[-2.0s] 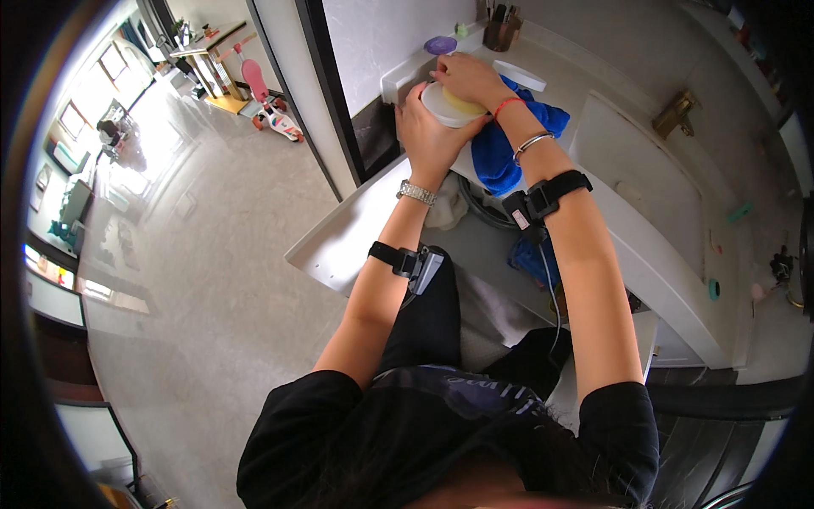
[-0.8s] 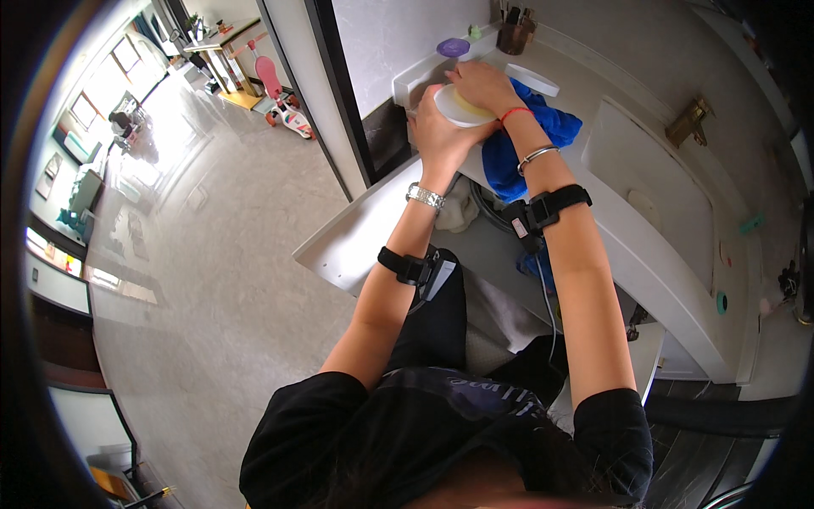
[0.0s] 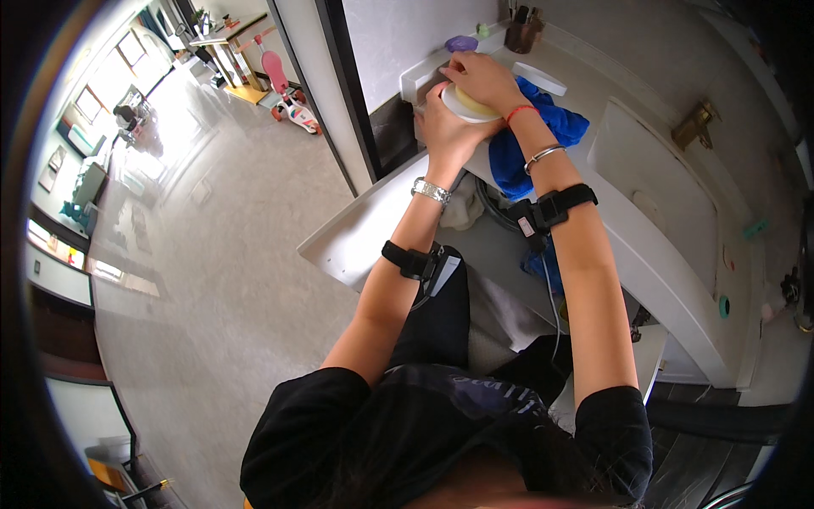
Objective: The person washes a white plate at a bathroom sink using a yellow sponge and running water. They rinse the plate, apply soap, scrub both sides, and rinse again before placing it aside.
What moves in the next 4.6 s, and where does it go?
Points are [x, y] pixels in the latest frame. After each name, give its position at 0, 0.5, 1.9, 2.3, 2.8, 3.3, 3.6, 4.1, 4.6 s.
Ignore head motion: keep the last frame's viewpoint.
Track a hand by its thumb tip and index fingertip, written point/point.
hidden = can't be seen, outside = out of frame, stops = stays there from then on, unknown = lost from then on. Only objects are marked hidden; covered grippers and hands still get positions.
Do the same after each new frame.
round yellow sponge: [472, 102] [470, 104] [470, 104] [469, 104] [464, 106] [465, 107] [475, 88] [551, 65] [577, 106]
thin white inner lid: [457, 102] [457, 102] [457, 102] [457, 102] [455, 105] [456, 107] [458, 79] [490, 57] [536, 72]
right hand: [446, 72]/[458, 70] [443, 73]/[454, 75] [447, 69]/[450, 67] [445, 71]/[448, 70] [439, 76]/[440, 76] [434, 80]/[434, 77] [432, 60]/[442, 57] [504, 43]/[508, 31] [545, 67]/[554, 63]

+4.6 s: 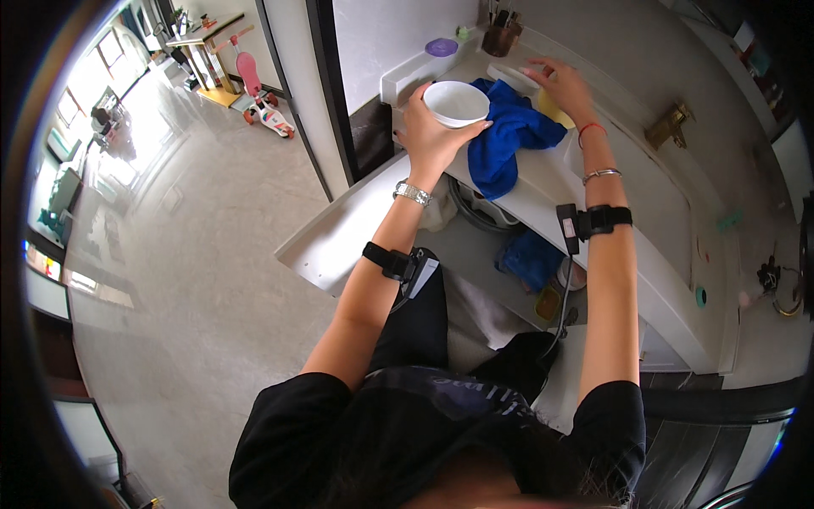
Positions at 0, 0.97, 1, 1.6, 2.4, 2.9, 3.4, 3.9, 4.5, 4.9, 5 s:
round yellow sponge: [553, 108] [466, 107] [465, 107] [456, 100] [668, 167] [674, 205] [674, 198] stops
small white plate: [620, 206] [620, 206] [620, 206] [620, 206] [620, 206] [620, 206] [620, 206] [620, 206] [639, 234] [650, 240] [653, 239]
left hand: [482, 124]/[430, 88] [483, 127]/[426, 89] [483, 126]/[425, 88] [485, 120]/[425, 83] [466, 118]/[397, 85] [669, 212]/[667, 198] [593, 183]/[579, 181] [593, 189]/[587, 190] [638, 210]/[632, 210] [652, 225]/[643, 225] [653, 219]/[644, 220]
right hand: [524, 70]/[532, 66] [455, 106]/[469, 92] [452, 102]/[469, 90] [433, 82]/[459, 86] [695, 161]/[677, 159] [701, 204]/[682, 199] [702, 201]/[683, 199] [706, 198]/[684, 195] stops

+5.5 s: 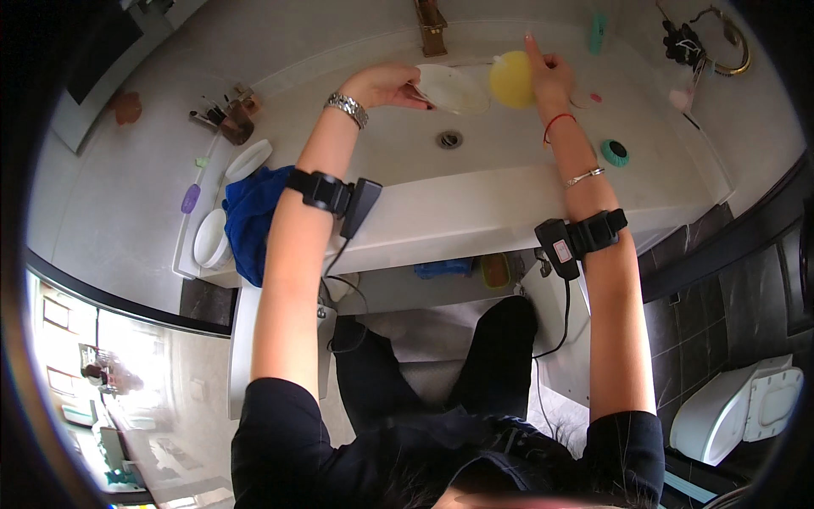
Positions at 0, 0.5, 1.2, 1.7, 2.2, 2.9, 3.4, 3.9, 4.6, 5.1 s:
round yellow sponge: [513, 79] [487, 72] [498, 63] [520, 68] [500, 59] [501, 58] [481, 62] [474, 64] [483, 80] [444, 81]
small white plate: [452, 89] [453, 81] [443, 69] [447, 69] [449, 69] [442, 72] [461, 80] [455, 75] [468, 84] [432, 59]
left hand: [423, 78]/[429, 87] [430, 74]/[440, 80] [418, 68]/[437, 70] [423, 70]/[437, 71] [429, 68]/[442, 71] [424, 69]/[439, 71] [445, 73]/[466, 75] [439, 69]/[458, 73] [443, 68]/[456, 76] [410, 56]/[425, 64]
right hand: [521, 39]/[532, 64] [474, 65]/[501, 63] [490, 64]/[515, 64] [507, 56]/[534, 62] [496, 58]/[521, 58] [493, 59]/[520, 59] [473, 69]/[498, 63] [475, 80]/[465, 60] [470, 77]/[477, 62] [457, 95]/[439, 79]

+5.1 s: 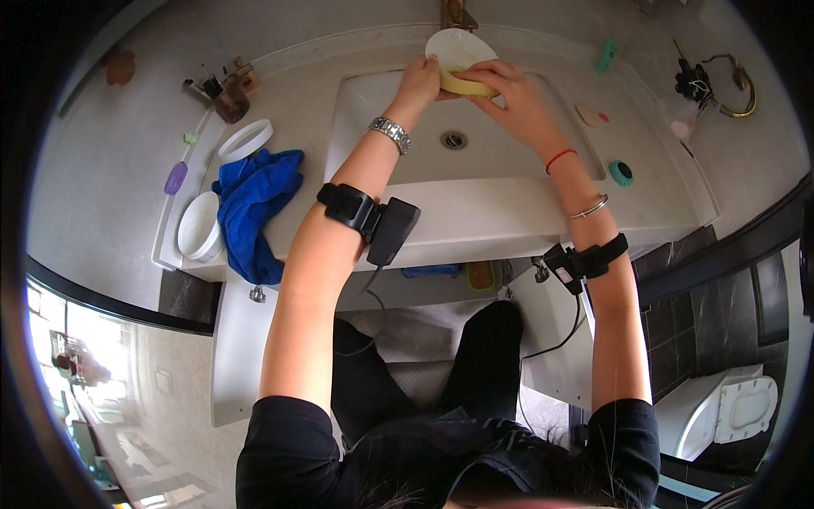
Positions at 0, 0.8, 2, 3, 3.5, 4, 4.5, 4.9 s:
round yellow sponge: [468, 84] [492, 74] [503, 65] [511, 69] [498, 82] [512, 67] [491, 85] [503, 65]
small white plate: [460, 60] [465, 57] [486, 84] [478, 71] [469, 68] [475, 70] [460, 68] [490, 92]
left hand: [433, 52]/[445, 63] [439, 49]/[450, 59] [458, 64]/[466, 73] [453, 60]/[461, 68] [445, 59]/[453, 65] [447, 59]/[455, 68] [435, 57]/[444, 65] [467, 69]/[476, 79]
right hand: [479, 99]/[463, 81] [500, 89]/[493, 74] [507, 86]/[493, 68] [510, 86]/[502, 69] [503, 94]/[491, 77] [515, 77]/[512, 60] [497, 96]/[489, 82] [502, 84]/[492, 64]

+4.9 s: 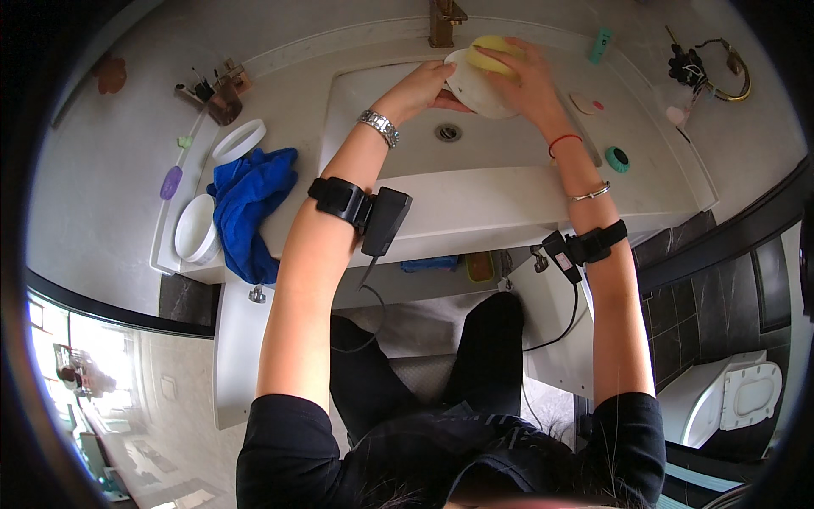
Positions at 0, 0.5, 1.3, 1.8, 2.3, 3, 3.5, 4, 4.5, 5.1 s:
round yellow sponge: [493, 55] [502, 55] [462, 72] [493, 57] [493, 68] [488, 69] [470, 62] [465, 65] [474, 67] [508, 46]
small white plate: [482, 83] [482, 81] [468, 74] [474, 72] [465, 70] [454, 63] [470, 56] [470, 60] [463, 48] [484, 60]
left hand: [457, 61]/[467, 70] [454, 58]/[465, 70] [440, 51]/[457, 63] [440, 50]/[455, 62] [434, 49]/[446, 64] [429, 48]/[441, 61] [445, 47]/[468, 58] [420, 30]/[472, 53] [431, 39]/[462, 45] [467, 74]/[482, 58]
right hand: [494, 74]/[482, 55] [497, 71]/[490, 52] [474, 92]/[459, 74] [497, 81]/[482, 60] [498, 80]/[492, 70] [488, 81]/[487, 67] [471, 84]/[462, 68] [469, 83]/[458, 66] [491, 71]/[476, 64] [503, 62]/[490, 42]

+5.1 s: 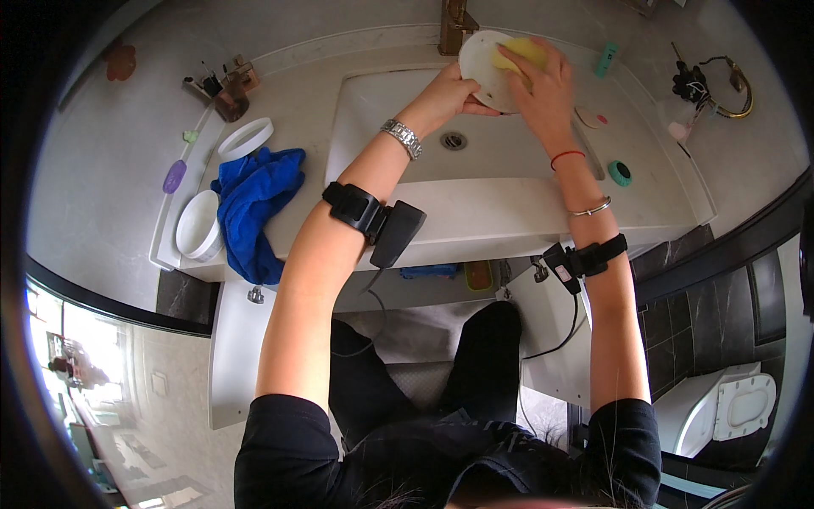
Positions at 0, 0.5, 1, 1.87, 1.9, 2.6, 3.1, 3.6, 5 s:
round yellow sponge: [519, 59] [513, 61] [519, 55] [521, 64] [526, 62] [510, 71] [516, 63] [508, 67] [515, 75]
small white plate: [495, 71] [472, 53] [494, 71] [481, 68] [485, 70] [479, 81] [488, 85] [479, 83] [466, 64]
left hand: [478, 84]/[492, 69] [465, 70]/[475, 56] [477, 81]/[484, 64] [465, 75]/[467, 62] [467, 78]/[470, 65] [465, 75]/[472, 72] [474, 86]/[480, 78] [465, 90]/[471, 80] [446, 64]/[449, 63]
right hand: [513, 74]/[502, 53] [511, 79]/[500, 63] [518, 74]/[509, 53] [517, 81]/[512, 65] [521, 79]/[516, 63] [509, 86]/[507, 73] stops

